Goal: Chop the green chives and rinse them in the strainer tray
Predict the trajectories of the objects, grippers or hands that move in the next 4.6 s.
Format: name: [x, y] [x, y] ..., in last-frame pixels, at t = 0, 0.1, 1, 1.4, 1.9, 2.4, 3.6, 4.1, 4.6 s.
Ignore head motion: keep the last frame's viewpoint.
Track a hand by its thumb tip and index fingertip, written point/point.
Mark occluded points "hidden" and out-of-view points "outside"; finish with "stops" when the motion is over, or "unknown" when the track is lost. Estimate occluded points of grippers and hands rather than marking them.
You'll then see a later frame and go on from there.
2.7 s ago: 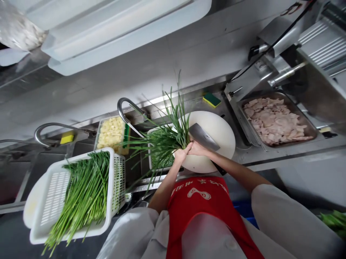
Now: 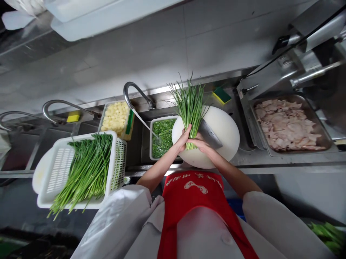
bunch of green chives: [191, 119] [191, 117] [179, 121] [177, 126] [168, 132] outside [191, 142] [195, 125] [199, 109]
right hand: [184, 138]/[183, 135] [184, 136]/[182, 135] [189, 139]/[189, 125] [196, 140]/[194, 136] [199, 146]/[200, 145] [149, 218]/[154, 212] [178, 154]/[178, 148] unknown

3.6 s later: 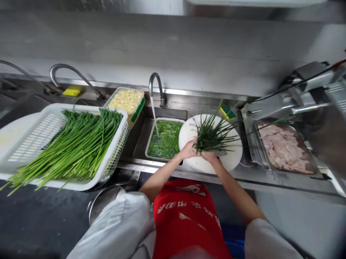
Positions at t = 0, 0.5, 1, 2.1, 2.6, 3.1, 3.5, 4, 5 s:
bunch of green chives: [208, 137] [213, 124] [217, 112] [220, 115] [201, 121] [183, 126] [182, 127] [178, 134] [205, 142]
steel cleaver with black handle: [219, 149] [219, 149] [219, 149] [219, 149] [219, 149] [219, 149] [219, 149] [219, 149] [232, 140]

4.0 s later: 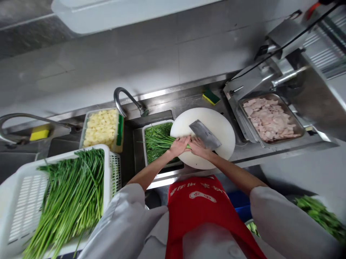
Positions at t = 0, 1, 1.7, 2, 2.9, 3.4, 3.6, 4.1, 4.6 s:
bunch of green chives: [169, 143] [193, 142] [189, 141] [190, 142] [185, 145] [185, 147] [185, 147] [185, 148] [186, 145]
steel cleaver with black handle: [205, 135] [240, 128] [233, 124] [229, 125] [222, 123] [220, 126] [219, 128] [217, 127] [210, 121]
left hand: [195, 149]/[192, 137] [216, 136]/[204, 125] [202, 131]/[194, 125] [211, 144]/[199, 130] [208, 137]/[194, 129] [205, 135]/[195, 131] stops
right hand: [191, 150]/[188, 139] [233, 146]/[230, 145] [230, 143]/[229, 142] [230, 143]/[227, 142] [225, 136]/[224, 135] [226, 142]/[226, 141] [224, 142]/[224, 142] [223, 141]/[222, 140] [217, 136]/[216, 135]

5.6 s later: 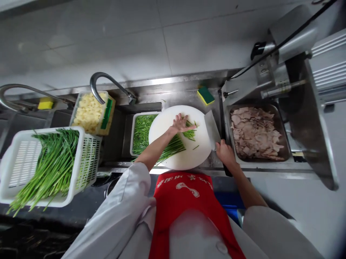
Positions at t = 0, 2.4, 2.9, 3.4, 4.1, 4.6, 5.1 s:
bunch of green chives: [169, 149] [169, 149] [169, 149] [169, 149] [161, 148] [170, 143] [171, 146]
steel cleaver with black handle: [212, 129] [92, 210] [80, 195] [149, 215] [203, 148] [195, 136] [187, 135]
chive stem ends: [189, 129] [92, 196] [75, 178] hidden hidden hidden hidden
left hand: [195, 127]/[187, 116] [94, 197]/[87, 195] [57, 184]/[62, 180] unknown
right hand: [217, 144]/[219, 144] [89, 214]/[95, 210] [85, 200]/[88, 198] [148, 233]/[152, 232] [211, 164]/[212, 163] [208, 153]/[206, 147] [199, 153]/[199, 149]

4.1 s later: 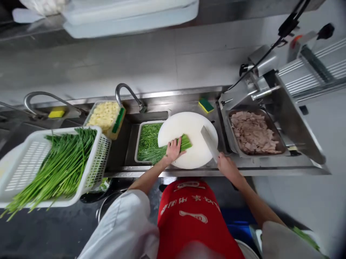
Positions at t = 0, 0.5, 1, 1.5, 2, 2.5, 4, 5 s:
bunch of green chives: [169, 149] [178, 143] [178, 146] [178, 147] [176, 146] [176, 146] [175, 147] [181, 141]
steel cleaver with black handle: [210, 143] [201, 134] [194, 133] [186, 127] [189, 131] [182, 132] [176, 141] [177, 142]
left hand: [186, 150]/[180, 135] [194, 141]/[184, 130] [191, 141]/[184, 133] [191, 141]/[184, 133] [187, 147]/[176, 136] [185, 145]/[179, 138] [178, 152]/[170, 144] [180, 151]/[170, 143]
right hand: [218, 157]/[219, 157] [215, 147]/[212, 143] [206, 147]/[206, 145] [199, 139]/[198, 137] [200, 142]/[202, 142] [195, 143]/[195, 141] [189, 154]/[190, 152] [190, 152]/[192, 151]

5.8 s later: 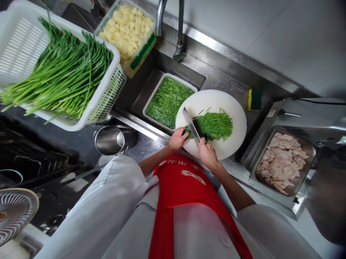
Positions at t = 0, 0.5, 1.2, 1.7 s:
left hand: [190, 139]/[189, 134] [188, 140]/[187, 131] [188, 137]/[189, 137] [183, 137]/[183, 137]

